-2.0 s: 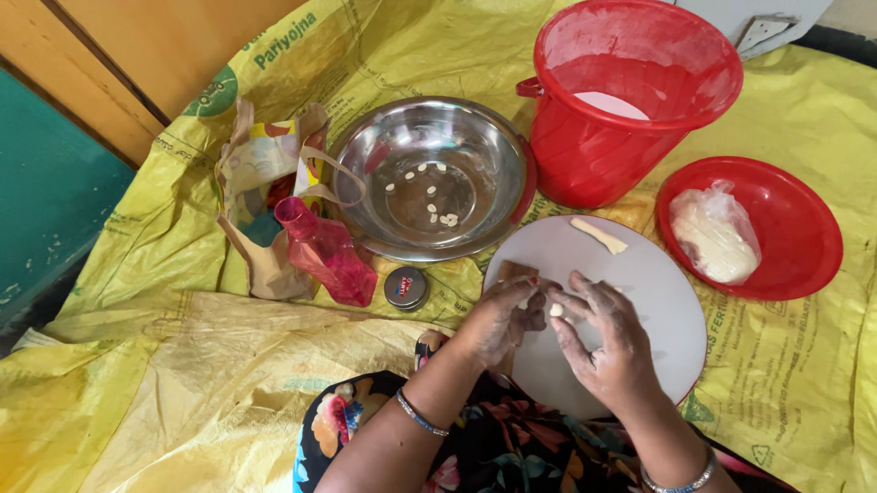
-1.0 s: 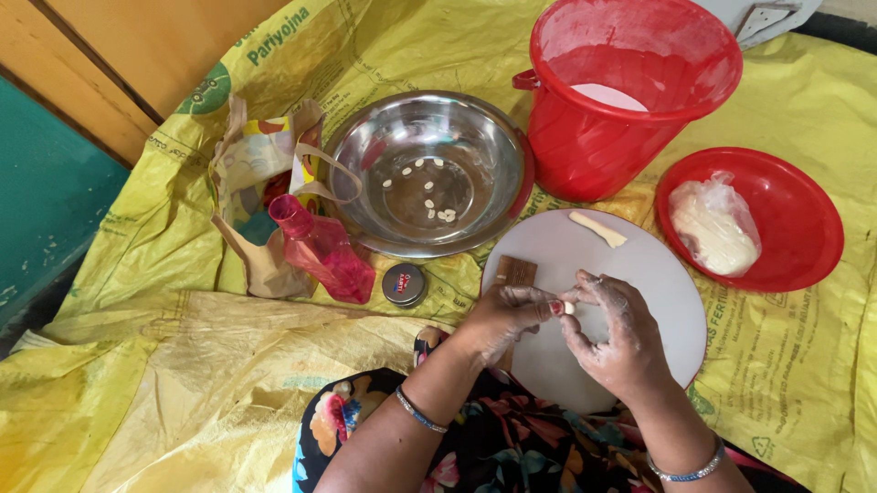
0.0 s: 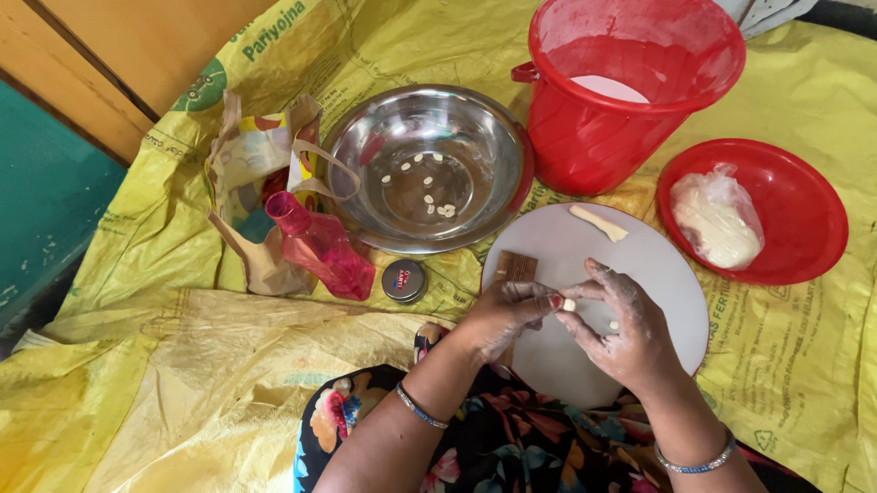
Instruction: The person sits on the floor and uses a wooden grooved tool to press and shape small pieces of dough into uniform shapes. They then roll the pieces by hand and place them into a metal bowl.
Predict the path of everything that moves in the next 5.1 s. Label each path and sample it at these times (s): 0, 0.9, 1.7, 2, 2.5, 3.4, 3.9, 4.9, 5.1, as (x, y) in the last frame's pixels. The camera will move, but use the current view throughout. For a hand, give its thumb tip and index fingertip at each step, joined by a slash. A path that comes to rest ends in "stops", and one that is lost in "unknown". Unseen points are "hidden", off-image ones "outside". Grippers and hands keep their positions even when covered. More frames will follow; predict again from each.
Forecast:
left hand: (556, 301)/(558, 304) (553, 302)/(557, 306) (558, 292)/(559, 300) (565, 307)/(569, 285) (567, 310)/(569, 282) (562, 305)/(566, 284) (561, 306)/(563, 288) (566, 317)/(573, 319) (562, 316)/(576, 315)
right hand: (563, 314)/(595, 264) (565, 309)/(588, 262) (576, 299)/(599, 252) (583, 296)/(604, 252) (588, 298)/(584, 276) (578, 301)/(572, 287) (584, 304)/(567, 297) (575, 323)/(583, 276) (576, 319)/(590, 273)

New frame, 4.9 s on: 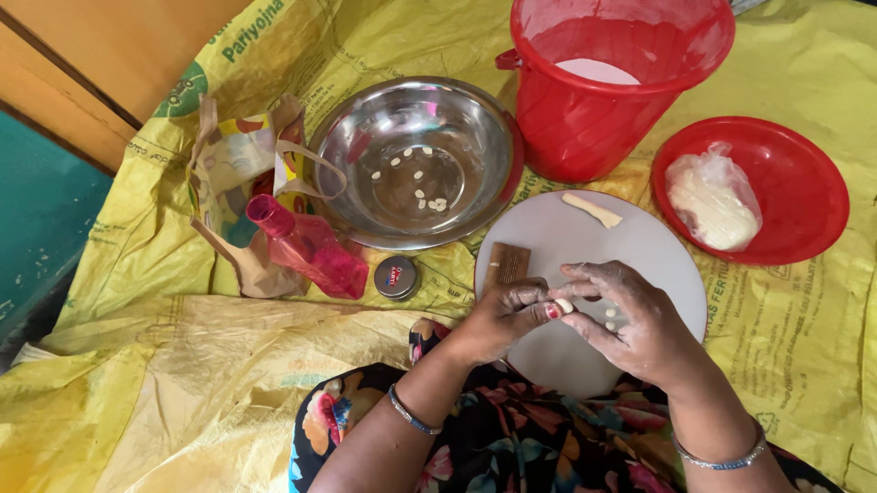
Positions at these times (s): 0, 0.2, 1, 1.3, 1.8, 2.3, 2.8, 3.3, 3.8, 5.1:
small piece of white dough: (563, 305) (571, 308) (566, 303) (568, 304) (623, 296) (621, 302) (534, 304) (553, 290) stops
left hand: (558, 311)/(567, 312) (555, 310)/(570, 307) (556, 308)/(560, 303) (558, 304)/(561, 304) (529, 280)/(532, 288) (522, 287)/(530, 275) (520, 262)/(554, 268) (549, 296)/(554, 288) (544, 293)/(552, 281) (548, 292)/(550, 280)
right hand: (566, 317)/(572, 269) (567, 313)/(578, 266) (563, 314)/(575, 268) (562, 311)/(568, 269) (599, 292)/(601, 249) (637, 318)/(632, 297) (544, 316)/(542, 296) (557, 300)/(559, 264) (568, 298)/(576, 262) (565, 291)/(572, 282)

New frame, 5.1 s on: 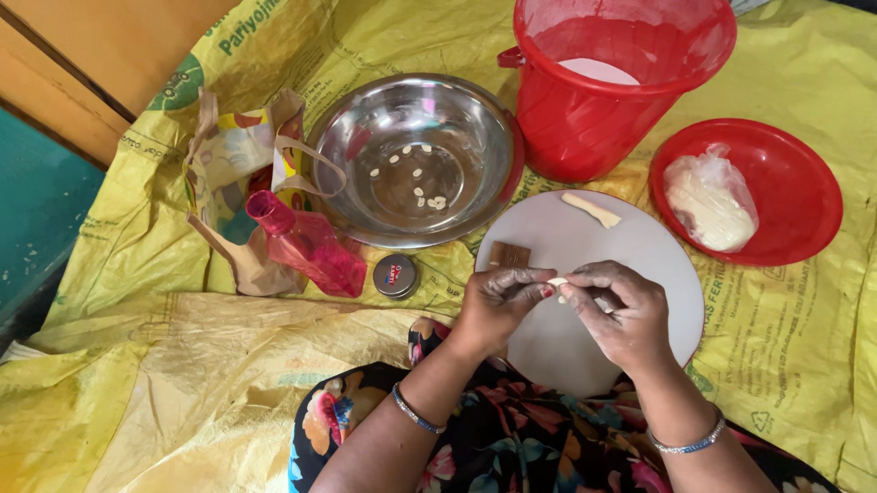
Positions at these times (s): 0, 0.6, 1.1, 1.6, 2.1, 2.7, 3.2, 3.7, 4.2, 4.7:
small piece of white dough: (556, 282) (551, 278) (554, 280) (566, 294) (575, 292) (584, 325) (572, 312) (574, 310) hidden hidden
left hand: (549, 290)/(551, 277) (544, 285)/(545, 273) (542, 280)/(550, 277) (548, 291)/(560, 291) (559, 302)/(570, 286) (572, 335)/(584, 320) (559, 312)/(572, 313) (561, 313)/(564, 312) (533, 290)/(531, 282) (531, 287)/(528, 277)
right hand: (567, 289)/(574, 280) (556, 292)/(562, 282) (558, 289)/(570, 279) (564, 304)/(578, 287) (572, 307)/(587, 292) (577, 344)/(597, 287) (574, 323)/(574, 278) (570, 321)/(574, 283) (637, 281)/(645, 254) (642, 314)/(636, 298)

